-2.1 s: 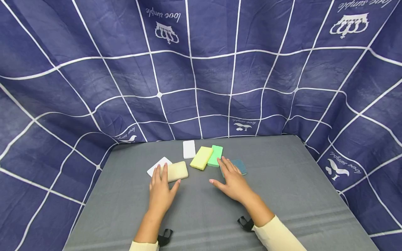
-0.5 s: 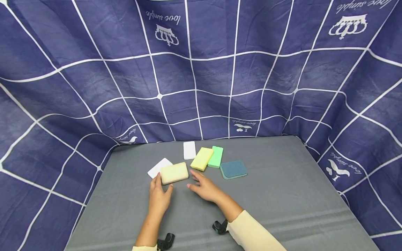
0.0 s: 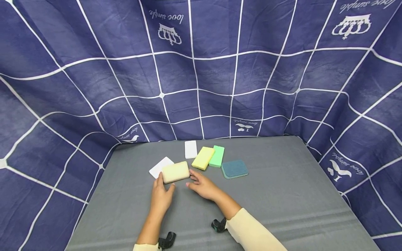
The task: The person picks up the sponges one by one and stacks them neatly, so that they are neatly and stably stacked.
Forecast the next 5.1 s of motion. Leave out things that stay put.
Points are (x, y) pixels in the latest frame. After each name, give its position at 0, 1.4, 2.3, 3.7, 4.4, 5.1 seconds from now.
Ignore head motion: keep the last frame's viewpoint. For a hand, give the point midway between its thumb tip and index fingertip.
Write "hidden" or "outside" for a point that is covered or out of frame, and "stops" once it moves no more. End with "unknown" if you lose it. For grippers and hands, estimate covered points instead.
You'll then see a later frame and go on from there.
cream sponge: (176, 172) (193, 183) (202, 185) stops
left hand: (162, 180) (179, 189) (189, 191) stops
right hand: (185, 178) (202, 182) (212, 187) (227, 174) (239, 165) (240, 166)

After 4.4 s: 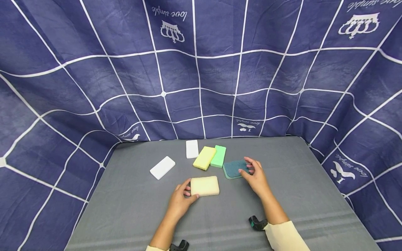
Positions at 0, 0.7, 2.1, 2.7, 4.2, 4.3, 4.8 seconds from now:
dark teal sponge: (236, 169) (236, 169) (236, 170) (236, 169) (225, 174) (223, 174) (215, 178)
right hand: (241, 165) (242, 167) (240, 171) (240, 171) (229, 175) (227, 176) (219, 181)

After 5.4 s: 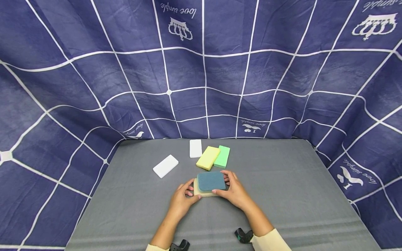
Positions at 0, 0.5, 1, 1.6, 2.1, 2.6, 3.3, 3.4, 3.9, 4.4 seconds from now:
left hand: (195, 190) (195, 191) (195, 190) (195, 185) (195, 185) (196, 185) (195, 185) (195, 185) (182, 178) (173, 174)

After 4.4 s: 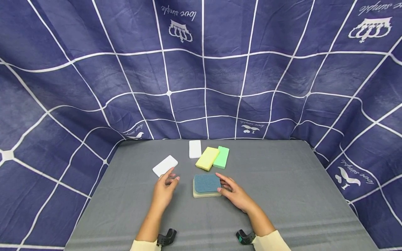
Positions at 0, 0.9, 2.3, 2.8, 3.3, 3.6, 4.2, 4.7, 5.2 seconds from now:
white sponge: (165, 166) (166, 167) (165, 166) (166, 167) (168, 167) (170, 167) (177, 168) (185, 169) (192, 171)
left hand: (172, 175) (156, 174) (153, 174) (152, 175) (154, 174) (156, 174) (163, 173) (171, 174) (178, 176)

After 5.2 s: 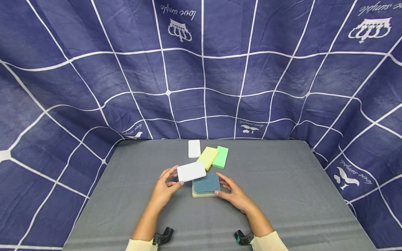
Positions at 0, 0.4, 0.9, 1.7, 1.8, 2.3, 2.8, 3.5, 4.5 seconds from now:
white sponge: (192, 172) (198, 175) (203, 178) (207, 181) stops
left hand: (177, 176) (184, 178) (190, 181) (193, 184) (193, 184) stops

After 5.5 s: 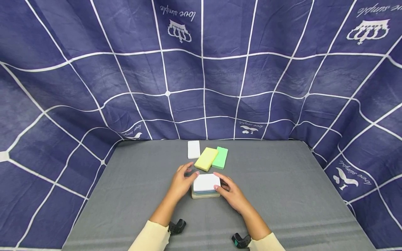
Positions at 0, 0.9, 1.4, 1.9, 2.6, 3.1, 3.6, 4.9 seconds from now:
bright yellow sponge: (207, 159) (207, 159) (207, 158) (206, 157) (206, 157) (205, 158) (204, 158) (209, 170)

